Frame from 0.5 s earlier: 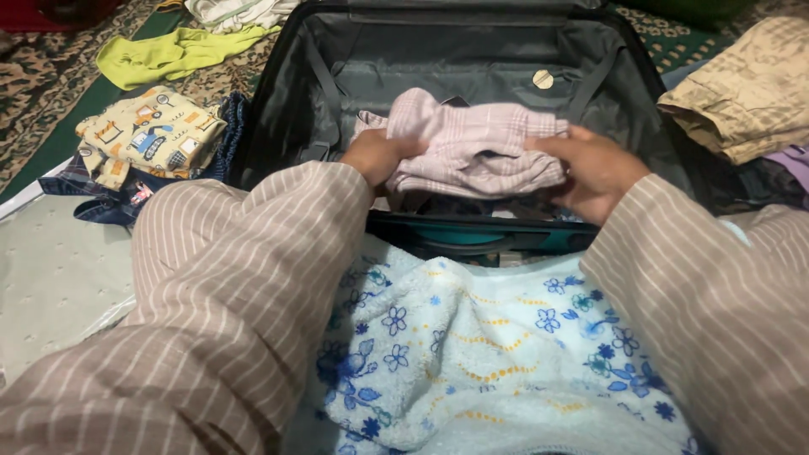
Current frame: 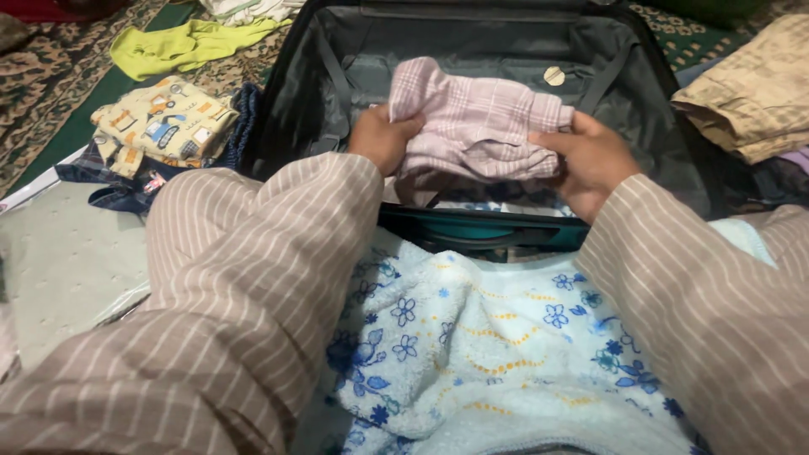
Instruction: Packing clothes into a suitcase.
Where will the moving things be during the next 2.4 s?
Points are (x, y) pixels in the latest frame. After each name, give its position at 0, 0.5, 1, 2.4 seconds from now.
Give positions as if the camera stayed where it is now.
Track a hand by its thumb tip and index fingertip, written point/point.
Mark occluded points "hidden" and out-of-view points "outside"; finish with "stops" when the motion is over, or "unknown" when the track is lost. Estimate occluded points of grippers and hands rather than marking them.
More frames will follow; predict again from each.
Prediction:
folded pink plaid garment: (478, 126) (444, 100) (370, 88) (148, 99)
left hand: (422, 118)/(418, 113) (374, 91)/(369, 79) (304, 76)/(298, 76) (54, 92)/(31, 86)
right hand: (537, 134)/(535, 113) (510, 118)/(508, 104) (429, 105)/(427, 92) (214, 106)/(215, 96)

